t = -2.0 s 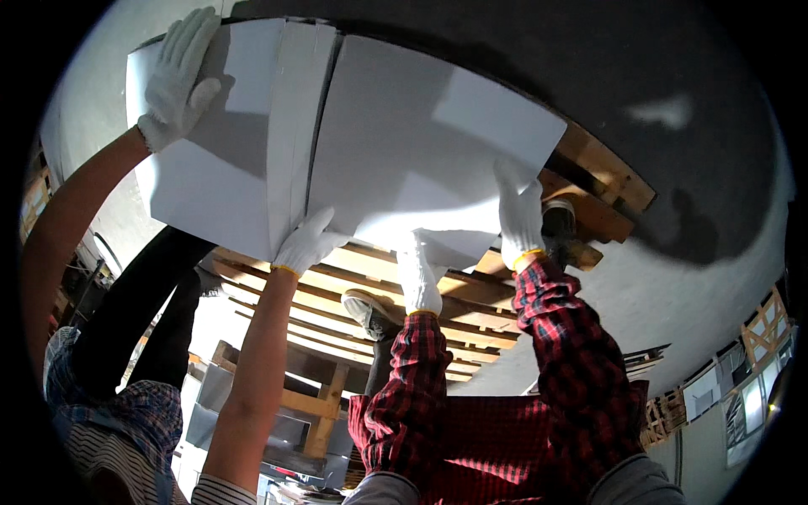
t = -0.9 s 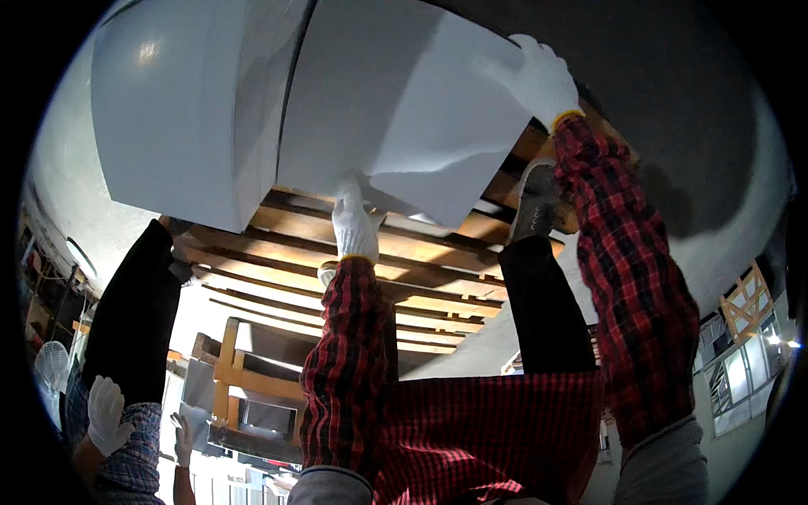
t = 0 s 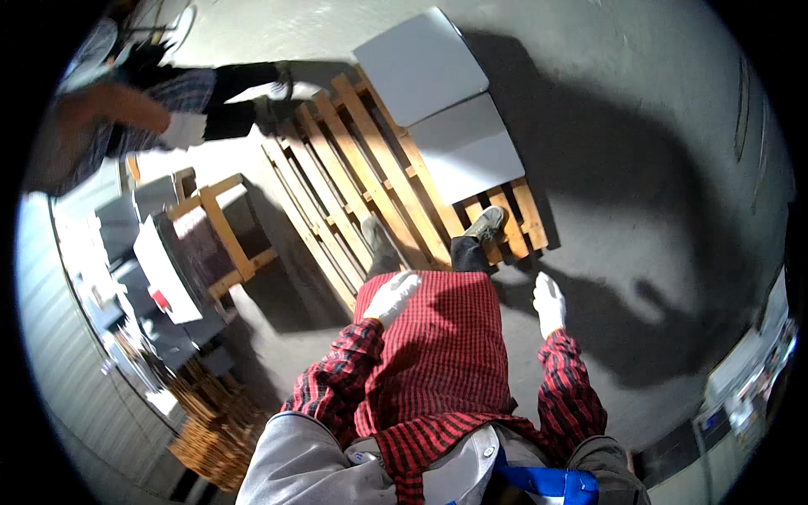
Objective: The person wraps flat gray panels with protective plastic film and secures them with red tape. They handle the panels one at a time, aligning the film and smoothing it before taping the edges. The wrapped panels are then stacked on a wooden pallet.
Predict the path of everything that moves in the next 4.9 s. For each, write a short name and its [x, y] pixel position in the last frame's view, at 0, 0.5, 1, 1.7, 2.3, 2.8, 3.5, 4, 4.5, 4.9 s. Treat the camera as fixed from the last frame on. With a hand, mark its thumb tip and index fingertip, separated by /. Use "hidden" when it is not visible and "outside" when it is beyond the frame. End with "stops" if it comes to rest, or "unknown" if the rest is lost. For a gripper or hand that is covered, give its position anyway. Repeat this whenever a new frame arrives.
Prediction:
flat gray panel: hidden hidden hidden [120, 308] [120, 308] [120, 308] [125, 303] [119, 311] [151, 297] [185, 266]
left hand: [415, 281]/[412, 273] [371, 348]/[371, 332] [352, 394]/[353, 388] [267, 360]/[271, 353] [234, 374]/[233, 368] [173, 341]/[171, 334] [123, 317]/[129, 318] [116, 331]/[119, 328] [136, 314]/[138, 305] [162, 287]/[165, 278]
right hand: [541, 280]/[540, 274] [512, 281]/[516, 291] [362, 291]/[365, 277] [253, 262]/[261, 256] [178, 328]/[184, 324] [138, 311]/[143, 305] [120, 297]/[127, 289] [117, 297]/[126, 302] [162, 293]/[172, 304] [201, 261]/[212, 270]

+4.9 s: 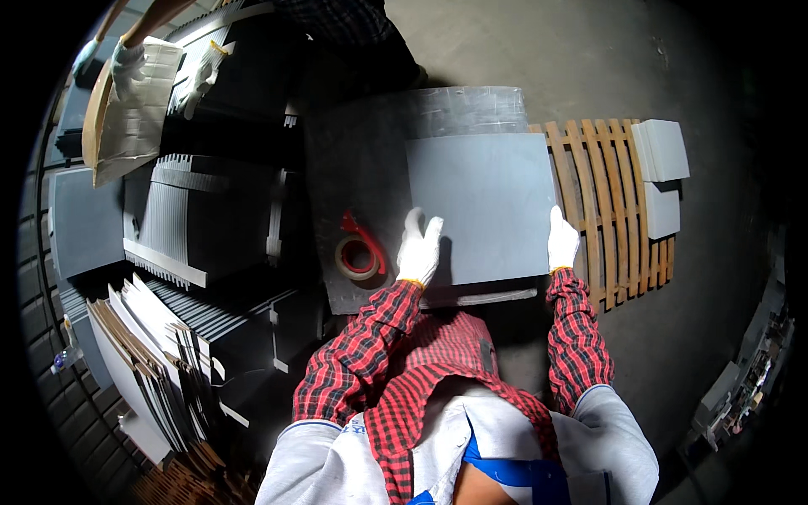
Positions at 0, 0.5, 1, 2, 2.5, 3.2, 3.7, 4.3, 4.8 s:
flat gray panel: [480, 208] [486, 201] [475, 192] stops
clear plastic bottle with purple label: [68, 357] [68, 357] [68, 357] [68, 357] [68, 357] [68, 357] [68, 357] [68, 357] [69, 377]
left hand: [437, 219]/[415, 211] [452, 233]/[439, 210] [262, 237]/[258, 226] [160, 218]/[145, 223] [147, 165]/[135, 159] [259, 250]/[253, 236] [208, 257]/[203, 248] [75, 360]/[79, 364] [74, 369]/[79, 366]
right hand: [558, 211]/[553, 234] [555, 195]/[562, 196] [358, 160]/[359, 142] [299, 196]/[309, 183] [269, 234]/[281, 226] [443, 246]/[451, 240] [454, 241]/[453, 241] [375, 189]/[378, 187] [227, 205]/[235, 198]

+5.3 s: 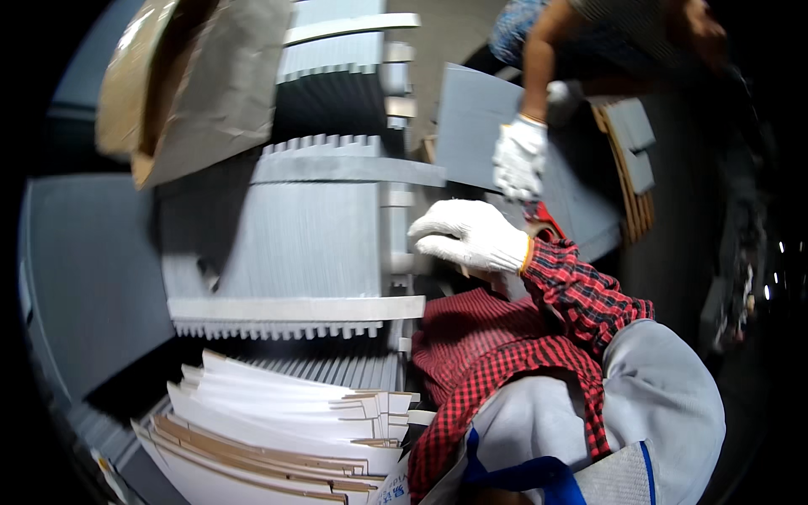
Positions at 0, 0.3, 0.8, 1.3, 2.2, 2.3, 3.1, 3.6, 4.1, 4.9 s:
clear plastic bottle with purple label: hidden hidden outside outside [587, 270] [582, 266] [577, 269] [579, 280] [584, 284] [591, 281]
white glove rag with yellow cuff: [111, 477] [111, 477] [128, 481] [320, 427] [628, 273] [629, 270] [585, 210] [582, 197] [593, 217] [588, 167]
right hand: [423, 248]/[416, 237] [178, 410]/[133, 401] [131, 486]/[111, 473] [327, 443]/[331, 421] [634, 271]/[630, 263] [634, 268]/[630, 259] [579, 216]/[578, 211] [578, 207]/[575, 203] [587, 223]/[586, 222] [585, 172]/[582, 172]

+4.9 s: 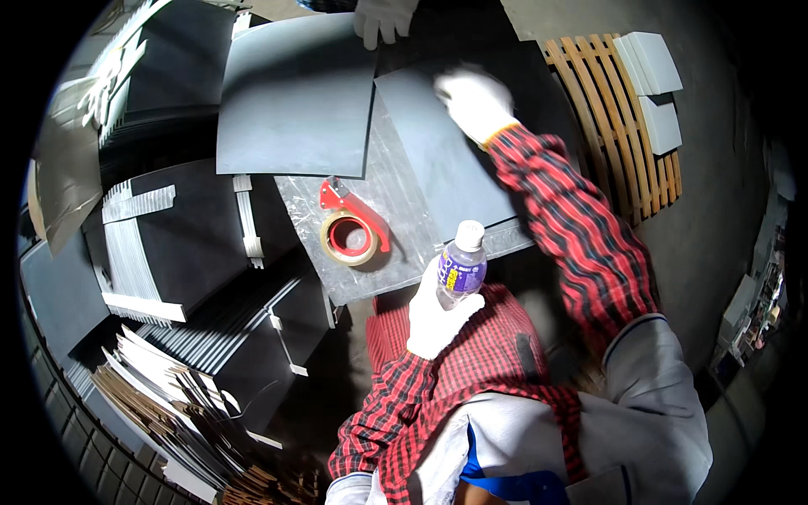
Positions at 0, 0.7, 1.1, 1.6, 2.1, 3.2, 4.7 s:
clear plastic bottle with purple label: [460, 273] [481, 281] [515, 269] [514, 237] [483, 243] [458, 232] [86, 443]
white glove rag with yellow cuff: [457, 86] [548, 173] [586, 283] [576, 226] [535, 179] [451, 101] [456, 168]
left hand: [479, 298]/[440, 255] [485, 308]/[460, 263] [504, 292]/[479, 262] [511, 253]/[479, 236] [477, 268]/[462, 236] [478, 260]/[448, 221] [93, 427]/[81, 409]
right hand: [452, 95]/[452, 95] [531, 170]/[542, 176] [583, 260]/[578, 260] [565, 216]/[566, 207] [515, 178]/[517, 177] [444, 97]/[446, 96] [441, 162]/[447, 166]

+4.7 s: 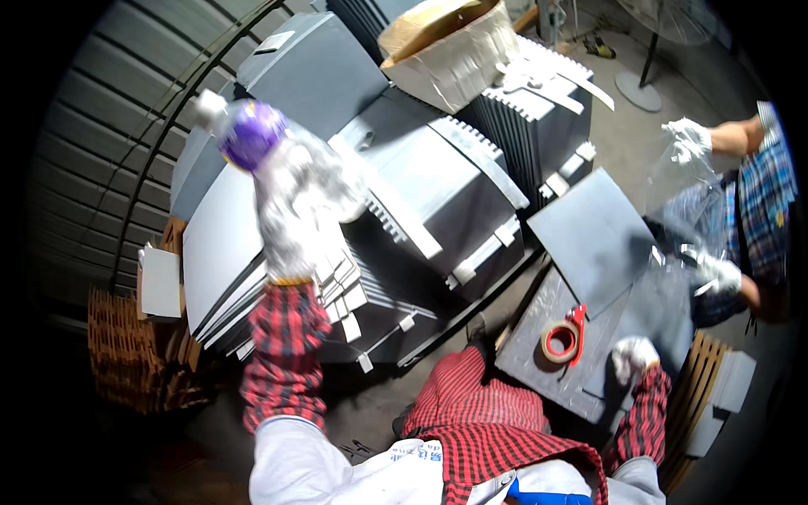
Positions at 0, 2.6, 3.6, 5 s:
flat gray panel: [646, 335] [645, 355] [651, 344] [650, 340]
clear plastic bottle with purple label: [280, 151] [245, 46] stops
white glove rag with yellow cuff: [626, 359] [400, 171] stops
left hand: [298, 166]/[303, 140] [547, 200]/[548, 188] [548, 347]/[536, 327] [541, 220]/[543, 212]
right hand: [618, 349]/[618, 354] [627, 386]/[638, 375] [620, 370]/[622, 357] [594, 346]/[598, 334]

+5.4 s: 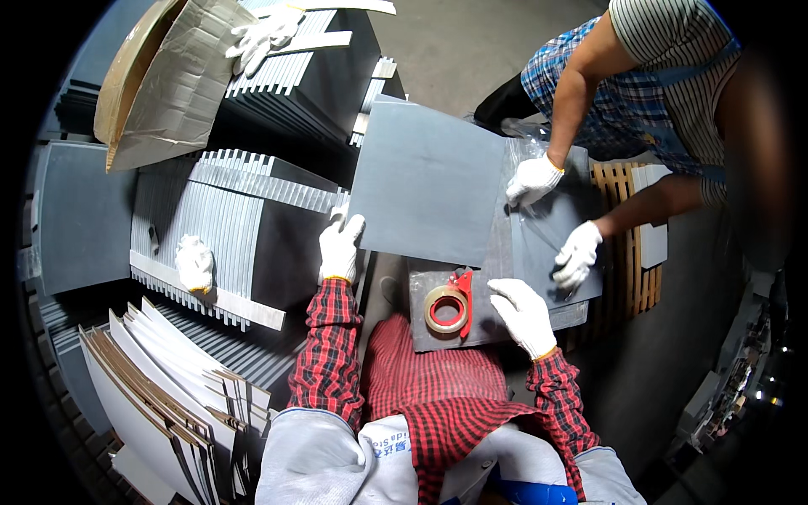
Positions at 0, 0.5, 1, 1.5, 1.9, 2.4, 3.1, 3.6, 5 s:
flat gray panel: [429, 181] [421, 178] [434, 184] [493, 188] [490, 202] [408, 184] [354, 199] [354, 155] [364, 182]
red tape dispenser with tape roll: [448, 308] [443, 317] [467, 331] [466, 331] [466, 331] [466, 331] [466, 331] [466, 331] hidden
left hand: [358, 217]/[355, 203] [342, 214]/[330, 202] [354, 216]/[340, 197] [390, 213]/[376, 182] [450, 216]/[426, 184] [369, 176]/[355, 171] [308, 225]/[304, 224] [316, 208]/[322, 193] [314, 198]/[305, 199]
right hand: [494, 301]/[493, 286] [458, 303]/[473, 282] [474, 317]/[471, 309] [470, 302]/[475, 265] [465, 226]/[469, 190] [465, 240]/[462, 223] [370, 238]/[369, 213] [179, 248]/[186, 223] [385, 120]/[389, 107]

